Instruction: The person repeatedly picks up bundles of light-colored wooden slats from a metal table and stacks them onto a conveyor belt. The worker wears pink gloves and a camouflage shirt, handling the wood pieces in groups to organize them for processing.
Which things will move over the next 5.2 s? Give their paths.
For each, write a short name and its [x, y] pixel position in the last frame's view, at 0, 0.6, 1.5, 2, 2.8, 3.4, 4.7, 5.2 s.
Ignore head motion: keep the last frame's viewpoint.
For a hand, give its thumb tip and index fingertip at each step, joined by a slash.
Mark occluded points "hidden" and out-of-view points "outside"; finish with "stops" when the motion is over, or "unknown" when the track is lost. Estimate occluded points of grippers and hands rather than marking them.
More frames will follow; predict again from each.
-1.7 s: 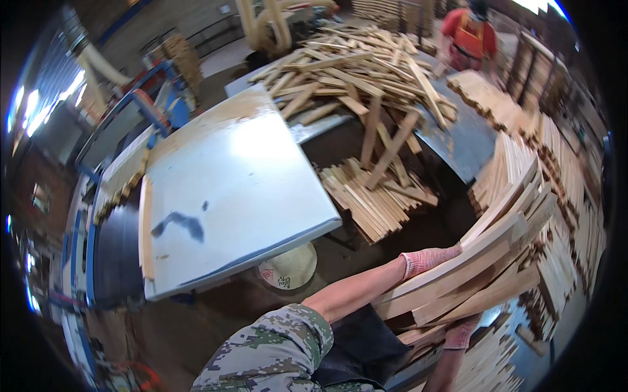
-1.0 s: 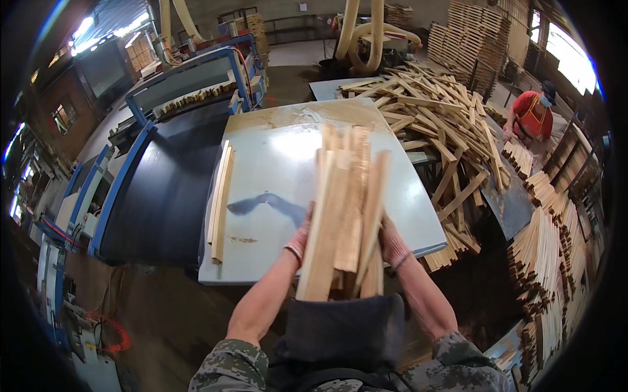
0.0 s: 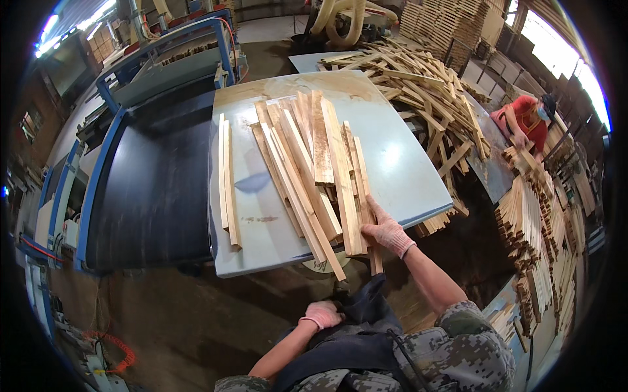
loose bundle of wooden slats: [314, 171] [312, 166] [302, 154] [251, 140] stops
row of aligned wooden slats: hidden hidden hidden [261, 174] [182, 187] [191, 184] [186, 187] [165, 190]
left hand: [346, 314]/[337, 308] [339, 236]/[298, 199] [309, 206]/[283, 183] [262, 229]/[245, 193] [188, 208]/[173, 193] [201, 199]/[184, 181] [188, 195]/[173, 185] [172, 209]/[153, 190]
right hand: [361, 228]/[371, 196] [358, 191]/[362, 165] [315, 195]/[327, 161] [260, 223]/[291, 184] [177, 207]/[191, 207] [279, 162]/[263, 142] [189, 190]/[205, 186] [276, 177]/[287, 155]

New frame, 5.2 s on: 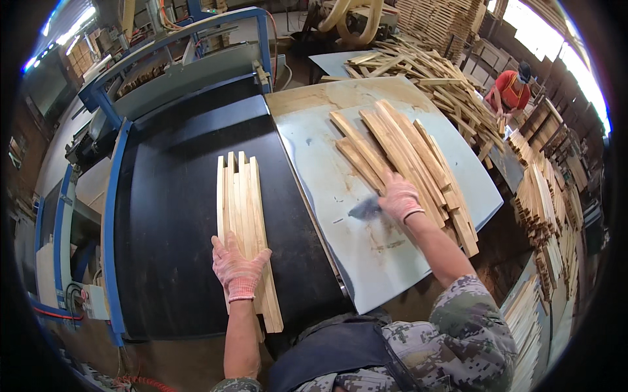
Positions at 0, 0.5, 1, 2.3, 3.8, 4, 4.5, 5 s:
loose bundle of wooden slats: [407, 171] [407, 171] [407, 171] [424, 170] [427, 187] stops
row of aligned wooden slats: [243, 230] [243, 235] [252, 236] [236, 233] [236, 233] [236, 233] [256, 226] [254, 229]
left hand: [265, 255]/[225, 233] [265, 252]/[226, 233] [262, 266]/[230, 243] [413, 207]/[406, 210] [314, 260]/[276, 248] [313, 265]/[272, 246] [303, 257]/[284, 256] [202, 267]/[197, 266]
right hand: [385, 199]/[389, 174] [361, 197]/[358, 174] [281, 268]/[290, 248] [433, 193]/[441, 176] [317, 252]/[325, 213] [318, 261]/[324, 219] [310, 260]/[310, 227] [301, 234]/[305, 200]

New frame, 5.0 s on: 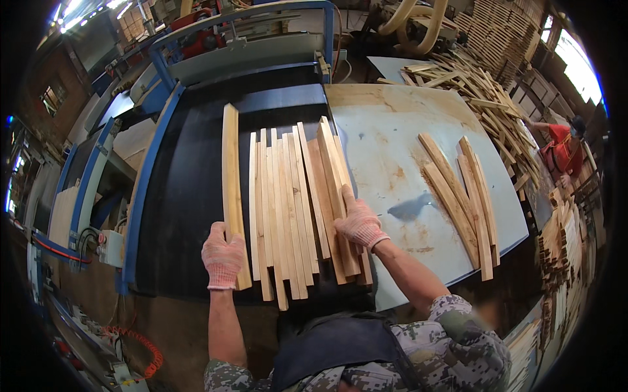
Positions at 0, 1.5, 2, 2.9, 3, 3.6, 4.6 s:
row of aligned wooden slats: [294, 208] [277, 213] [291, 208] stops
left hand: [236, 234]/[231, 232] [242, 233]/[239, 225] [272, 208]/[258, 186] [396, 252]/[393, 233] [397, 254]/[395, 236] [440, 254]/[437, 241] [431, 221]/[428, 215]
right hand: [340, 222]/[349, 190] [373, 216]/[389, 187] [479, 228]/[492, 210] [480, 222]/[495, 200] [479, 222]/[494, 199] [494, 226]/[507, 204] [482, 217]/[492, 201]

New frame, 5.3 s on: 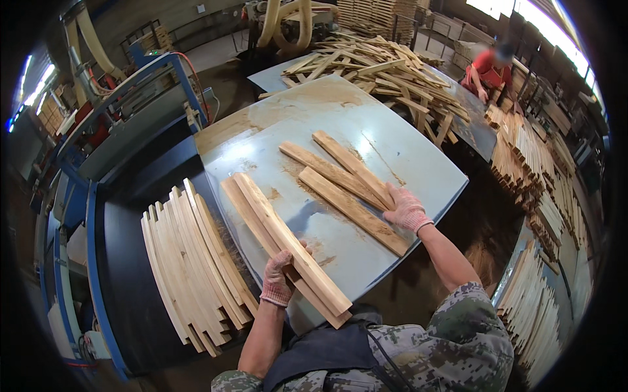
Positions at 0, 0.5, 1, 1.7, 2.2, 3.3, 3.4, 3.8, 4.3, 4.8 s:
loose bundle of wooden slats: [351, 188] [349, 194] [349, 201] [123, 293] [145, 298] hidden hidden hidden hidden hidden
row of aligned wooden slats: [192, 267] [192, 267] [192, 267] [192, 267] [192, 267] [186, 272] [189, 274] [188, 268] [180, 275] [122, 303]
single wooden slat: hidden hidden hidden hidden hidden [432, 208] [456, 228] [376, 214] [229, 254] hidden
left hand: [288, 252]/[293, 238] [289, 257]/[300, 245] [302, 253]/[314, 249] [138, 294]/[136, 287] [157, 297]/[149, 290] [162, 300]/[141, 295] [164, 300]/[151, 301] [169, 302]/[143, 297] [169, 303]/[146, 295] [129, 327]/[115, 322]
right hand: [390, 214]/[392, 181] [389, 250]/[394, 208] [379, 239]/[366, 219] [151, 329]/[151, 287] [157, 327]/[163, 305] [427, 225]/[428, 228] [448, 245]/[449, 248] [386, 258]/[391, 259] [226, 261]/[238, 256] [154, 306]/[167, 299]

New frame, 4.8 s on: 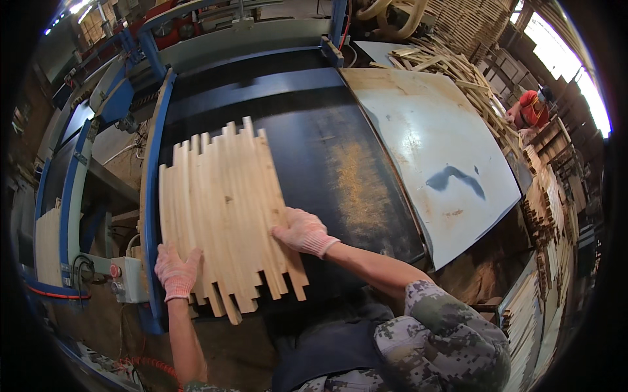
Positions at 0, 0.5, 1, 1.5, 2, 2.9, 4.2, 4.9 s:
row of aligned wooden slats: [224, 218] [219, 217] [279, 212] stops
left hand: [195, 253]/[168, 244] [184, 254]/[163, 243] [287, 227]/[282, 219] [427, 281]/[421, 279] [411, 287]/[401, 289] [509, 228]/[503, 230] [541, 188]/[538, 187] [547, 193]/[540, 185]
right hand: [276, 227]/[288, 221] [272, 227]/[275, 213] [373, 304]/[370, 303] [430, 345]/[422, 349] [401, 355]/[394, 359] [507, 273]/[506, 274] [557, 221]/[556, 224] [556, 212]/[554, 214]

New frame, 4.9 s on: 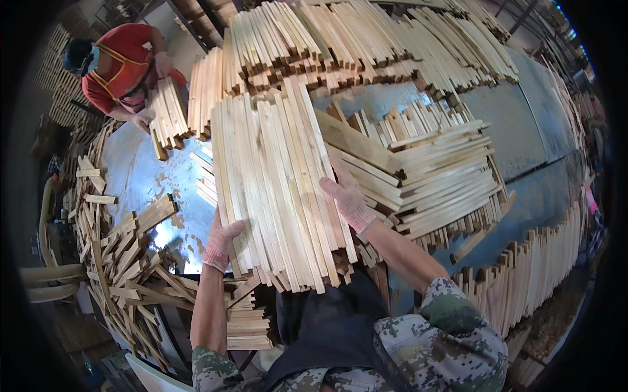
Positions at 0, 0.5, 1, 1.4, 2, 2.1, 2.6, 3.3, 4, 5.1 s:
flat bundle of pale wooden slats: [280, 188] [247, 229] outside outside outside outside outside outside hidden hidden
left hand: [245, 223]/[228, 201] [249, 271]/[221, 243] outside outside outside outside outside outside outside [267, 364]/[270, 351]
right hand: [323, 180]/[332, 153] [318, 212]/[306, 171] [207, 381]/[181, 356] outside outside outside outside outside outside [370, 354]/[368, 340]

